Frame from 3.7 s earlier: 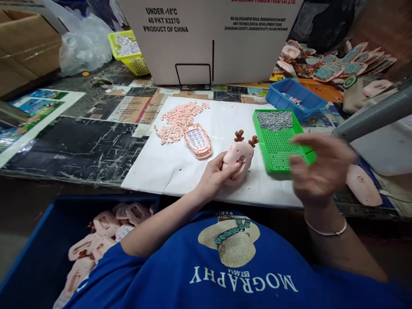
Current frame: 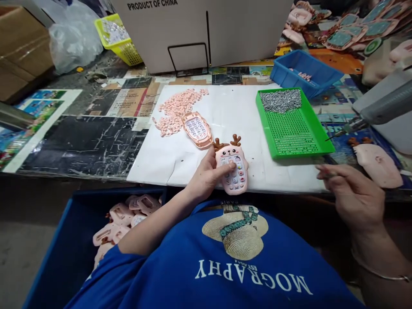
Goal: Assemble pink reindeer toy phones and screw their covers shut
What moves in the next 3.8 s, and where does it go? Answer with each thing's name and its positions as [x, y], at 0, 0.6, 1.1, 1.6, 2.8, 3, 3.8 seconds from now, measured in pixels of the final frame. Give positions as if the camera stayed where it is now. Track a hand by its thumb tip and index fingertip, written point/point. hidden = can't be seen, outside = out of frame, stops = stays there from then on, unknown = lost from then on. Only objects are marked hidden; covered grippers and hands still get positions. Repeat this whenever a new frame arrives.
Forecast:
pink reindeer toy phone: [232, 169] [231, 172] [233, 174] [239, 175] [230, 177] stops
small clear-handled screwdriver: hidden [263, 163] [265, 167] hidden [258, 172] stops
left hand: [237, 163]/[232, 148] [239, 171]/[233, 152] [239, 175]/[234, 154] [241, 185]/[242, 163] [238, 173]/[230, 161] stops

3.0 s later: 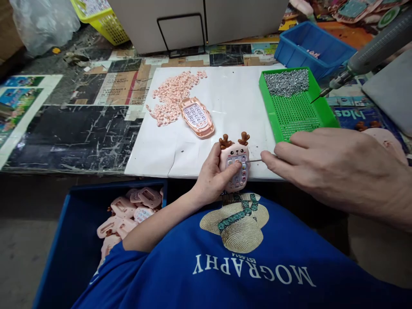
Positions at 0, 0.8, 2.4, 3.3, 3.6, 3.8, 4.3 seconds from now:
pink reindeer toy phone: [235, 167] [236, 168] [235, 160] [231, 177] [230, 183] [233, 186] [236, 190]
small clear-handled screwdriver: [264, 160] [264, 161] [267, 178] [252, 165] [254, 171] [257, 175] [253, 178]
left hand: [245, 163]/[235, 150] [244, 164]/[235, 152] [238, 159]/[226, 142] [234, 176]/[225, 156] [237, 184]/[227, 163] [241, 189]/[233, 167] [242, 192]/[236, 172]
right hand: [289, 157]/[279, 164] [278, 156]/[274, 164] [266, 179]/[257, 181] [262, 169]/[254, 168] [262, 173]/[258, 172] [265, 176]/[265, 176] [260, 176]/[268, 180]

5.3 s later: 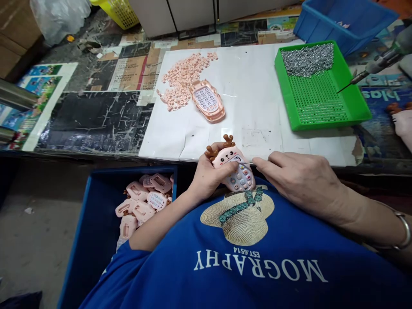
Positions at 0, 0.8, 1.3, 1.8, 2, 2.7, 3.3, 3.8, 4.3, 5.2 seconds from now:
pink reindeer toy phone: [236, 169] [236, 170] [239, 172] [239, 172] [238, 170] [237, 166] [233, 158] [240, 143] [241, 145] [247, 167]
small clear-handled screwdriver: [255, 163] [258, 164] [261, 162] [256, 161] [257, 159] [258, 151] [261, 116] hidden hidden [277, 116]
left hand: [242, 163]/[233, 146] [240, 163]/[233, 146] [248, 173]/[240, 150] [245, 175]/[238, 152] [242, 170]/[235, 149] [241, 162]/[232, 142] [240, 156]/[228, 141] [249, 140]/[237, 124] [250, 139]/[238, 129] [252, 137]/[268, 145]
right hand: [270, 167]/[257, 165] [266, 166]/[260, 164] [279, 157]/[271, 163] [253, 161]/[271, 161] [253, 163]/[272, 161] [268, 151]/[258, 153] [261, 121]/[255, 120] [248, 132]/[243, 121] [247, 132]/[239, 123] unknown

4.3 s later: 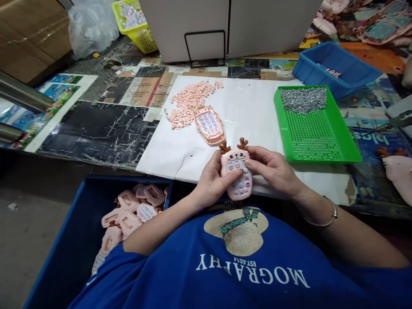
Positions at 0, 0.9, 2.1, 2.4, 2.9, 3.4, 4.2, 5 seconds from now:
pink reindeer toy phone: [236, 173] [239, 201] [249, 192] [243, 172] [257, 177] [257, 177] [244, 170] [248, 171]
grey electric screwdriver: [400, 120] outside outside outside outside outside [406, 70] outside
left hand: [245, 170]/[235, 158] [246, 174]/[262, 178] [263, 197]/[282, 188] [244, 162]/[263, 159] [262, 174]/[271, 156] [263, 172]/[272, 160] [250, 159]/[257, 149] [258, 163]/[263, 154]
right hand: [243, 162]/[237, 152] outside unknown

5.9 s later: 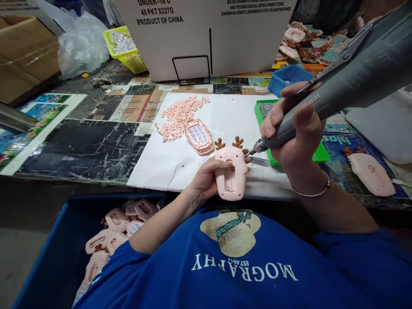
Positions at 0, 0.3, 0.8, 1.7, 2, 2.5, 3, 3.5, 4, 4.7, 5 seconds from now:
pink reindeer toy phone: [230, 173] [228, 167] [226, 158] [223, 149] [228, 152] [232, 173] [224, 173] [216, 170] [219, 171] stops
small clear-handled screwdriver: [256, 160] [256, 160] [256, 160] [256, 160] [256, 160] [254, 157] [251, 153] [249, 150] [246, 165] [247, 165] [249, 164]
grey electric screwdriver: [335, 94] [329, 104] [323, 116] [335, 100] [345, 107] stops
left hand: [232, 164]/[243, 153] [231, 158]/[237, 149] [229, 149]/[231, 141] [242, 155]/[230, 140] [246, 164]/[230, 129] [238, 170]/[230, 141] [229, 166]/[223, 146] [219, 161]/[214, 154] [224, 166]/[217, 158] [223, 161]/[217, 154] [222, 160]/[217, 153]
right hand: [299, 103]/[287, 94] [319, 97]/[296, 92] [296, 133]/[280, 116] [324, 93]/[310, 88] [245, 167]/[257, 129] [240, 155]/[232, 147] [242, 153]/[237, 146] [254, 157]/[246, 148] [253, 164]/[247, 166] [252, 166]/[245, 164] [257, 167]/[246, 165]

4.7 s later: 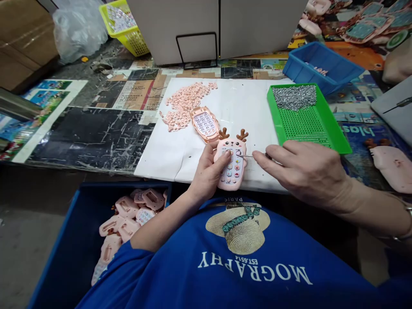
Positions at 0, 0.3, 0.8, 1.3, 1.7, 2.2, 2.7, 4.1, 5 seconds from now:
pink reindeer toy phone: [231, 163] [229, 163] [231, 166] [233, 171] [237, 173] [237, 170] [236, 169] [232, 159] [233, 160]
small clear-handled screwdriver: [263, 156] [265, 155] [263, 156] [262, 159] [262, 163] [259, 156] [258, 153] [254, 161] [249, 156]
left hand: [235, 152]/[227, 145] [234, 151]/[227, 143] [236, 153]/[226, 144] [242, 161]/[233, 151] [247, 167]/[239, 155] [243, 161]/[234, 147] [240, 159]/[230, 148] [233, 153]/[218, 145] [234, 154]/[218, 146]
right hand: [268, 158]/[258, 156] [272, 159]/[259, 156] [266, 160]/[257, 159] [266, 157]/[259, 163] [275, 152]/[268, 163] [252, 163]/[250, 157] [258, 153]/[252, 154] [255, 169]/[245, 161] [251, 163]/[244, 158]

